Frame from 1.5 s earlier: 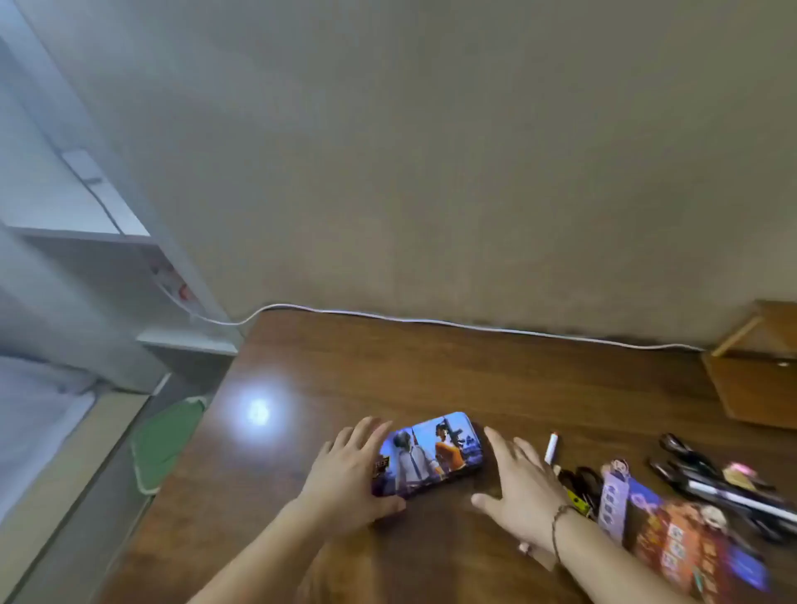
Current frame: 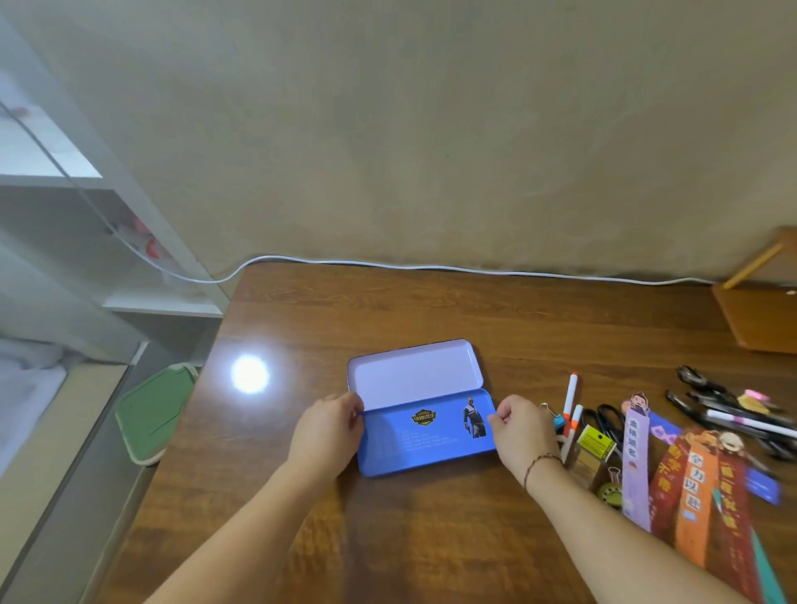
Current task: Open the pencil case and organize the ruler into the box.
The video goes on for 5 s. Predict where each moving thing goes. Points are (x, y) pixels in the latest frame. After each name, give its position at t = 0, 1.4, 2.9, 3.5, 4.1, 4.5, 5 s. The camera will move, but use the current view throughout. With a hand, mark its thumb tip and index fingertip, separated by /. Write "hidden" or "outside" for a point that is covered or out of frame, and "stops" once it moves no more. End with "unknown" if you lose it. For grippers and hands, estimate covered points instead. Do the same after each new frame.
blue inner tray: (427, 432) (437, 493) (439, 465) stops
lilac bookmark ruler: (636, 463) (636, 463) (670, 446) (648, 478) (699, 504) (658, 511) (669, 518)
red bookmark ruler with white figure: (735, 513) (735, 513) (735, 513) (736, 507) (727, 502) (668, 482) (681, 487)
teal bookmark ruler: (762, 567) (762, 567) (762, 567) (762, 567) (762, 567) (760, 545) outside
left hand: (350, 414)/(357, 410) (358, 476)/(361, 476) (630, 464)/(617, 462) (650, 460)/(660, 441) (705, 486)/(716, 494) (673, 473)/(684, 469) (686, 481)/(692, 474)
right hand: (493, 410)/(497, 420) (506, 475)/(507, 473) (713, 502)/(711, 488) (722, 541)/(761, 538) (733, 541)/(742, 543) (755, 577)/(796, 549) outside

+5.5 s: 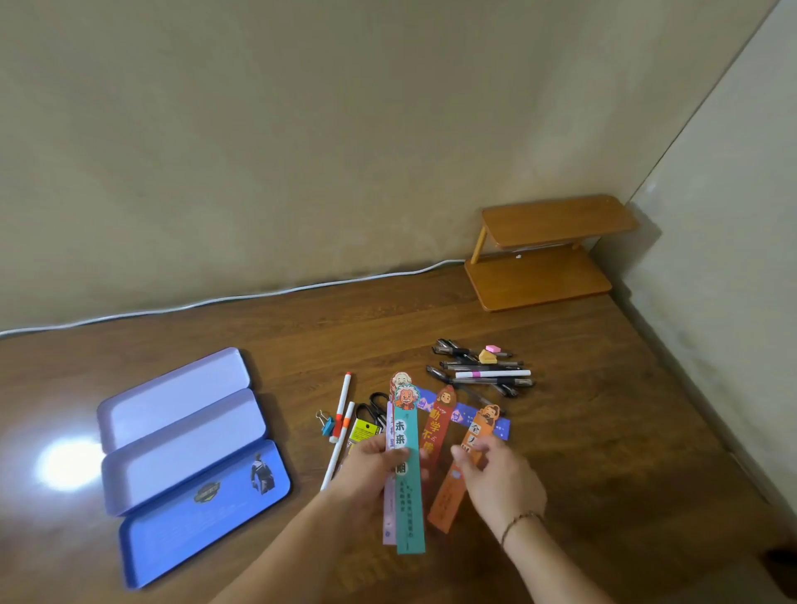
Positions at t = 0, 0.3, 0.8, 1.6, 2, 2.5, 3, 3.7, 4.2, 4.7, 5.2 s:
lilac bookmark ruler: (389, 492) (381, 510) hidden hidden hidden hidden hidden hidden hidden hidden hidden
teal bookmark ruler: (407, 471) (401, 477) (422, 506) hidden hidden hidden hidden hidden hidden hidden hidden
orange bookmark ruler: (461, 468) (473, 466) (408, 459) (371, 465) (388, 474) (371, 544) (370, 551) hidden hidden hidden hidden
red bookmark ruler with yellow lettering: (435, 436) (435, 436) (435, 436) (431, 449) (397, 437) (363, 461) (356, 467) hidden hidden hidden hidden
blue-purple bookmark ruler: (460, 413) (460, 413) (460, 413) (460, 413) (460, 413) (437, 406) (446, 421) (270, 485) (130, 500) (97, 495) (160, 438)
left hand: (408, 453)/(416, 445) (403, 460)/(413, 452) (414, 442)/(421, 437) (377, 442)/(377, 427) (383, 435)/(397, 434) (364, 442)/(372, 439) (355, 451)/(366, 443) (287, 448)/(299, 428) (127, 443)/(141, 458) (42, 461)/(39, 475) (111, 470)/(107, 452)
right hand: (450, 442)/(470, 444) (462, 443)/(484, 427) (409, 414)/(419, 440) (426, 456)/(445, 450) (389, 420)/(405, 420) (453, 434)/(461, 412) (467, 453)/(482, 440) (286, 513)/(303, 498) (205, 503)/(200, 510) (193, 481)/(188, 469) (234, 406)/(234, 395)

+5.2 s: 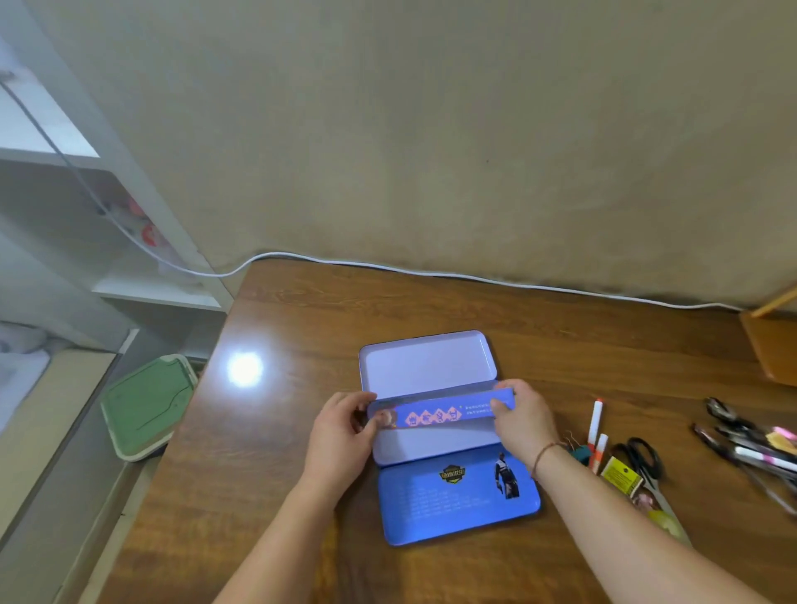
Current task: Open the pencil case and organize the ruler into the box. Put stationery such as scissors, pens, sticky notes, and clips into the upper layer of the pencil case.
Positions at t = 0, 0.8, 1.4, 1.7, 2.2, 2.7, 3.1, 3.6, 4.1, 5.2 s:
blue-purple bookmark ruler: (442, 410) (439, 400) (455, 415) (460, 403) (486, 410) (505, 427) stops
black-handled scissors: (653, 484) (653, 484) (653, 484) (653, 484) (652, 489) (677, 463) (455, 438) (440, 436) (443, 436) (451, 444)
white marker with red band: (594, 427) (594, 427) (594, 427) (594, 427) (594, 427) (594, 427) (594, 427) (594, 427) (604, 396) (462, 422)
small teal binder clip: (579, 451) (579, 451) (579, 451) (579, 451) (579, 451) (579, 451) (579, 451) (589, 446) (598, 441) (479, 429)
left hand: (378, 418)/(376, 399) (385, 425)/(381, 398) (412, 434)/(391, 391) (402, 420)/(395, 394) (420, 426)/(414, 400) (420, 429)/(412, 388) (388, 433)/(406, 407) (424, 444)/(419, 416) (450, 475)/(431, 420) (451, 428)/(448, 423)
right hand: (496, 398)/(493, 386) (483, 390)/(490, 373) (480, 420)/(485, 380) (476, 403)/(485, 373) (676, 517)/(687, 509) (684, 505)/(691, 506) (495, 415)/(486, 424) (534, 421)/(527, 415) (604, 394)/(604, 401) (490, 420)/(493, 408)

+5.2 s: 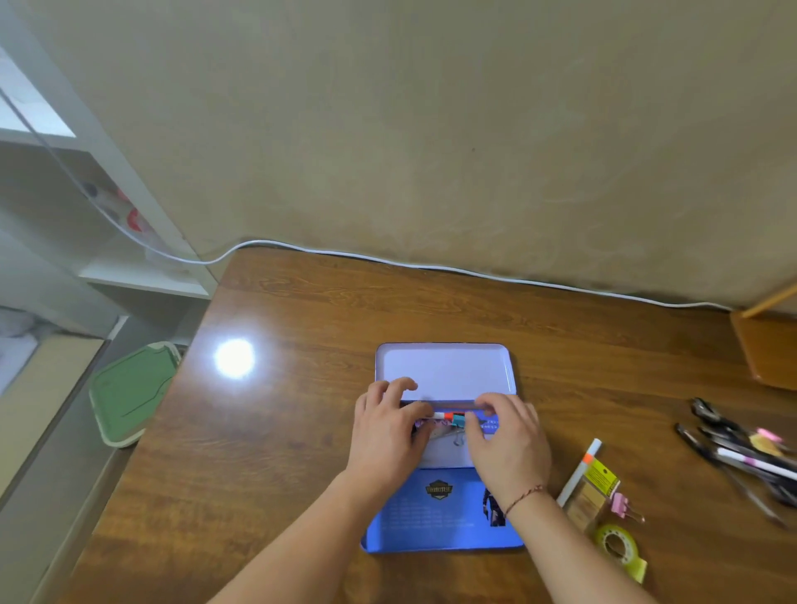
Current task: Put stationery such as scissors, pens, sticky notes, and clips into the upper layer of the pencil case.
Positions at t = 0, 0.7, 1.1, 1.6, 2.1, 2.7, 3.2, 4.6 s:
white marker with red band: (442, 416) (437, 410) (430, 408) (437, 412) (463, 420) stops
white marker with orange band: (578, 473) (578, 473) (578, 473) (599, 445) (478, 421) (489, 431) stops
small teal binder clip: (458, 423) (561, 400) (659, 439) (655, 441) stops
larger teal binder clip: (632, 591) (632, 591) (632, 591) (632, 591) hidden hidden outside outside
left hand: (430, 422)/(428, 417) (422, 418)/(423, 417) (419, 412)/(422, 389) (424, 418)/(432, 404) (431, 427)/(440, 420) (474, 468)/(456, 411) (501, 490)/(489, 408) (497, 483)/(475, 409)
right hand: (469, 415)/(472, 403) (548, 402)/(557, 389) (637, 427)/(650, 416) (613, 416)/(616, 413) (506, 408)/(517, 414) (534, 449)/(536, 444) outside/(664, 579) (775, 474)/(765, 474)

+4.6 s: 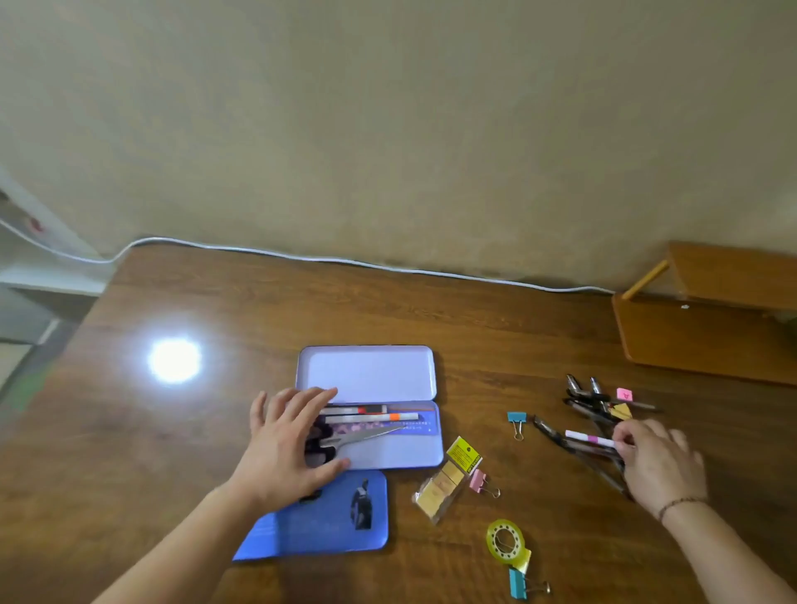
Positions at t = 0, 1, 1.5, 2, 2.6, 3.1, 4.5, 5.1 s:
white marker with pink band: (601, 442) (371, 423) stops
yellow sticky notes pack: (447, 478) (447, 478) (417, 481) (431, 481) (363, 440) (326, 449) hidden (354, 446)
pink binder clip: (479, 482) (479, 482) (479, 482) (479, 482) (479, 482) (479, 482) (422, 412) (419, 409)
left hand: (345, 462)/(334, 393) (328, 441)/(335, 432) (333, 441)/(344, 425) (337, 443)/(350, 418) (355, 460)/(357, 433) (318, 457)/(325, 441) (386, 472)/(396, 430) (381, 465)/(381, 427)
right hand: (618, 441)/(609, 442) (388, 421)/(385, 421) (437, 482)/(429, 456) (405, 501)/(450, 459) (395, 446)/(365, 416) (365, 453)/(339, 427) (413, 414)/(423, 418) (428, 427)/(429, 422)

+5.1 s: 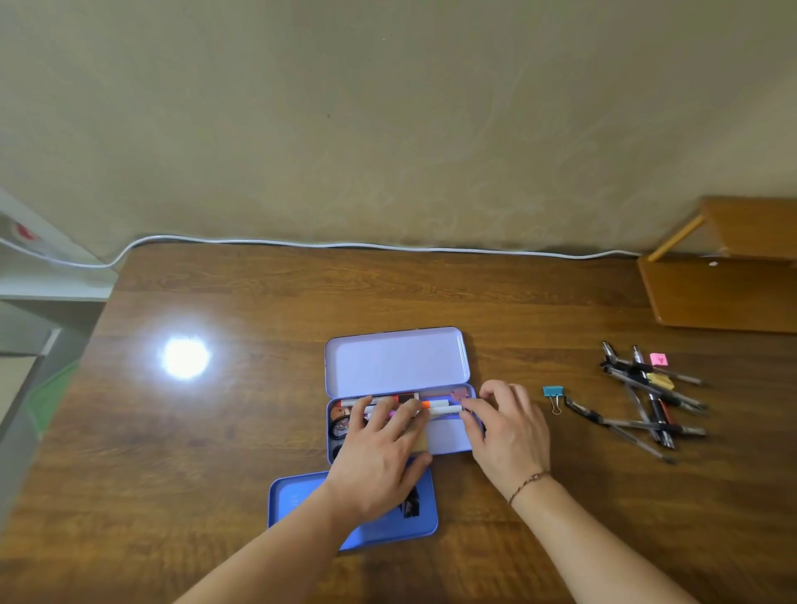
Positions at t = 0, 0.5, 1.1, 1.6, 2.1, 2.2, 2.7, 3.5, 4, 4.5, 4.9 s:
small teal binder clip: (553, 394) (553, 394) (551, 399) (548, 438) (472, 432) stops
larger teal binder clip: (569, 556) (569, 556) (569, 556) (569, 556) (569, 556) (569, 556) (569, 556) (614, 559) (507, 432) (487, 435) (480, 433)
left hand: (427, 454)/(422, 415) (423, 458)/(416, 412) (420, 457)/(416, 412) (421, 456)/(416, 413) (417, 451)/(411, 416) (418, 452)/(411, 416) (421, 459)/(413, 417) (469, 462)/(475, 450) (460, 480)/(465, 439) (452, 467)/(456, 425) (454, 468)/(451, 442)
right hand: (470, 411)/(469, 405) (467, 416)/(465, 397) (543, 398)/(546, 393) (545, 433)/(536, 407) (483, 441)/(468, 427) (478, 442)/(465, 432) (477, 424)/(471, 417) (598, 546)/(602, 530) (517, 423)/(509, 410) (492, 424)/(488, 412) (473, 424)/(473, 418)

